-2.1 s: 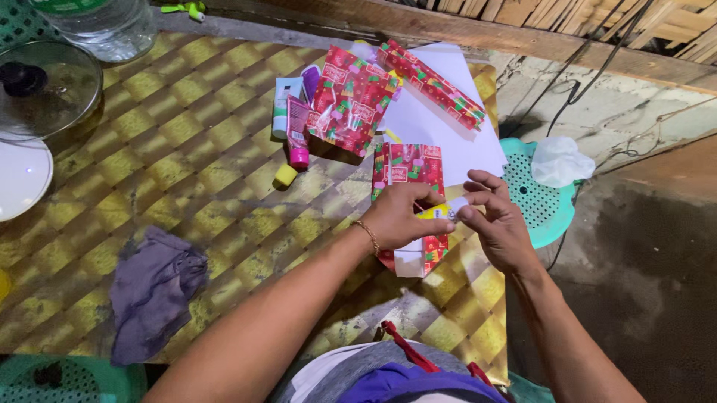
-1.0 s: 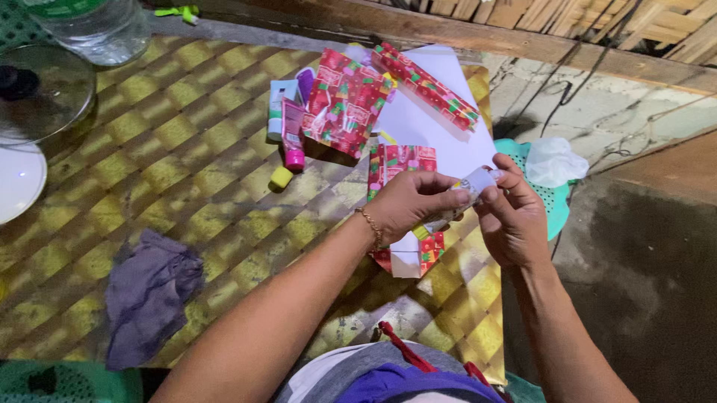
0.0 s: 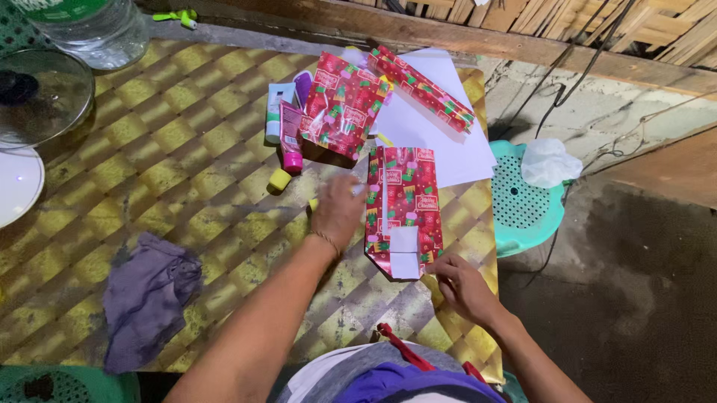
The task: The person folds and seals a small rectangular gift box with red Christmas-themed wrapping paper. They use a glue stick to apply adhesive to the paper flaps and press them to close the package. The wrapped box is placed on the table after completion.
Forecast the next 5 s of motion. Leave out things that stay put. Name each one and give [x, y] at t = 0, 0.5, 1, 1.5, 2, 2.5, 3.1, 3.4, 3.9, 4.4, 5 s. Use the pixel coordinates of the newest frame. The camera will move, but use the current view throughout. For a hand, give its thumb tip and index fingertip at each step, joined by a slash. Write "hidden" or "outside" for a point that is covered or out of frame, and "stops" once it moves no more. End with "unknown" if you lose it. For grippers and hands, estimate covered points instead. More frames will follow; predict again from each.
left hand: [358, 200]/[366, 189] [380, 247]/[382, 243] [378, 246]/[385, 242] [380, 246]/[387, 242] [380, 246]/[386, 243] [379, 246]/[385, 244] [374, 257]/[383, 242] [383, 277]/[388, 250] [385, 271]/[386, 251] stops
right hand: [444, 282]/[430, 271] [443, 284]/[424, 270] [440, 279]/[418, 265] [413, 277]/[392, 270] [421, 288]/[397, 272] [410, 278]/[391, 270] [446, 277]/[440, 246] [437, 277]/[430, 248] [447, 283]/[424, 267] [445, 278]/[431, 272] [444, 283]/[423, 267]

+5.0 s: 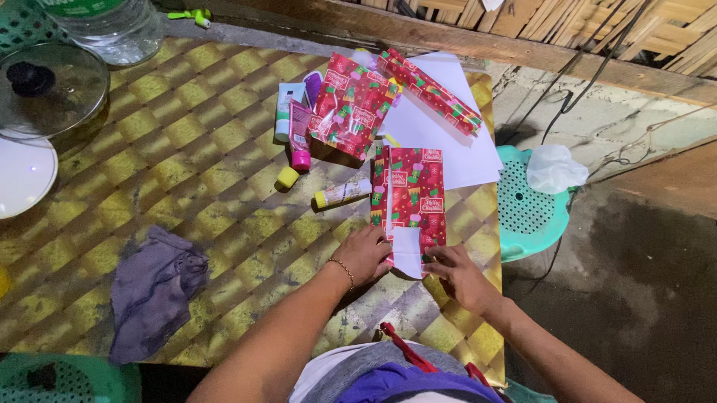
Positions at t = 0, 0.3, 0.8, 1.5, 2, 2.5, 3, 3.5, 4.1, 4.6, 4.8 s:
left hand: [388, 269]/[387, 254] [387, 269]/[385, 254] [386, 270]/[386, 267] [385, 270]/[383, 265] [388, 265]/[383, 264] [385, 264]/[380, 263] [384, 263]/[376, 256] [390, 267]/[376, 258] [386, 264]/[377, 236] [385, 270]/[379, 259] [385, 271]/[379, 259]
right hand: [445, 284]/[424, 268] [447, 278]/[428, 265] [436, 269]/[439, 240] [430, 275]/[432, 248] [430, 268]/[441, 245] [426, 270]/[440, 245] stops

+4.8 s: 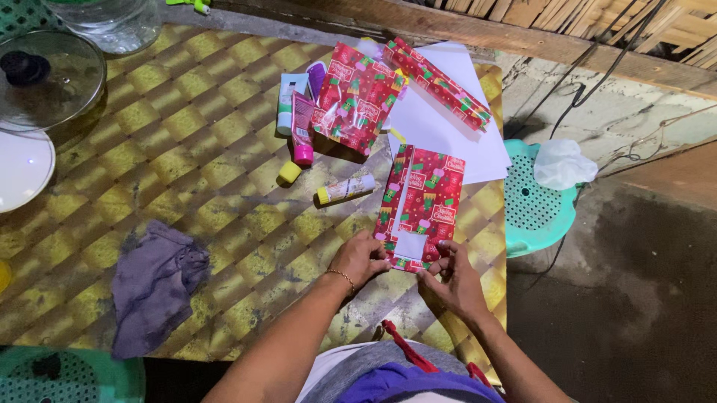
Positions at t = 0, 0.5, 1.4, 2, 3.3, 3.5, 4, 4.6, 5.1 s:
left hand: [386, 270]/[380, 258] [394, 267]/[377, 258] [388, 268]/[375, 256] [389, 275]/[381, 255] [390, 273]/[389, 239] [391, 273]/[389, 239] [391, 275]/[389, 231] [391, 277]/[397, 234] [391, 278]/[399, 237]
right hand: [425, 273]/[441, 246] [421, 272]/[442, 243] [427, 273]/[453, 236] [421, 270]/[456, 232] [435, 271]/[438, 249] [442, 262]/[439, 250] [433, 255]/[429, 237] [420, 263]/[414, 239] [421, 268]/[408, 240]

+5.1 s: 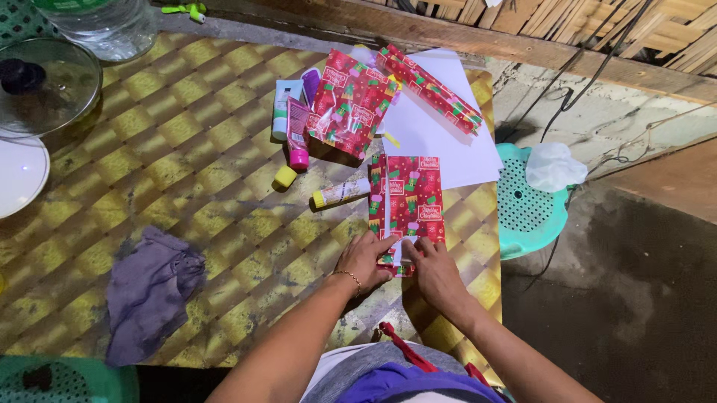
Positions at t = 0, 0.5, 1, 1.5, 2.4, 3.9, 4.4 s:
right hand: [420, 268]/[406, 240] [412, 261]/[402, 241] [431, 254]/[425, 243] [407, 275]/[401, 254] [413, 256]/[400, 251] [412, 271]/[398, 243] [431, 257]/[430, 243]

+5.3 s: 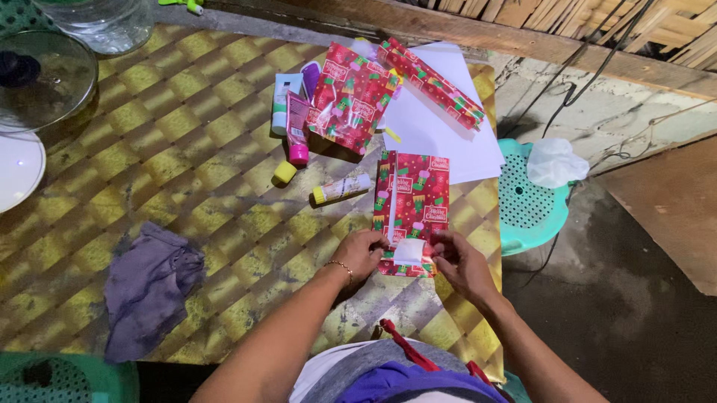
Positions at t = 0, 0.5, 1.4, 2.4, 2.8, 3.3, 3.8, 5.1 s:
left hand: [379, 253]/[384, 245] [377, 254]/[385, 248] [380, 264]/[385, 259] [374, 260]/[379, 258] [378, 258]/[382, 249] [371, 263]/[381, 257] [395, 305]/[402, 264] [409, 307]/[415, 266]
right hand: [435, 259]/[434, 239] [438, 272]/[440, 241] [437, 281]/[426, 249] [433, 271]/[428, 246] [436, 268]/[428, 246] [438, 251]/[428, 254] [437, 265]/[432, 241] [438, 259]/[446, 229]

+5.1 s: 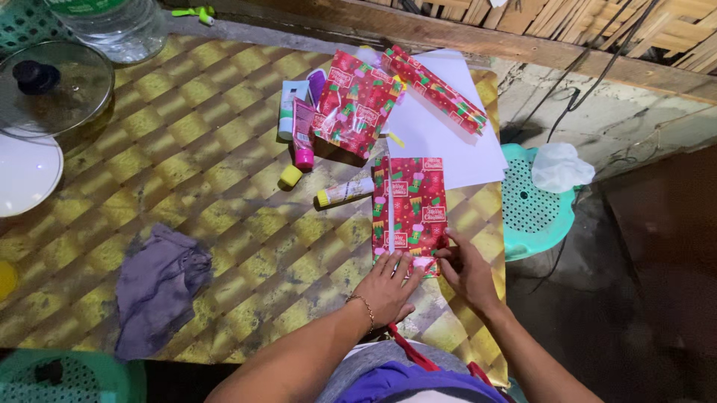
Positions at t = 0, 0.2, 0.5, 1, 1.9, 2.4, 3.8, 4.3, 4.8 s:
left hand: [411, 309]/[417, 268] [411, 309]/[415, 269] [410, 301]/[415, 263] [401, 290]/[414, 259] [390, 285]/[406, 267] [381, 297]/[397, 267] [387, 303]/[391, 266] [395, 302]/[395, 273] [377, 308]/[390, 267]
right hand: [440, 260]/[447, 231] [440, 259]/[446, 233] [441, 274]/[434, 242] [439, 275]/[427, 251] [449, 288]/[427, 256] [447, 288]/[432, 255] [427, 262]/[468, 224] [411, 259]/[465, 223] [445, 252]/[483, 217]

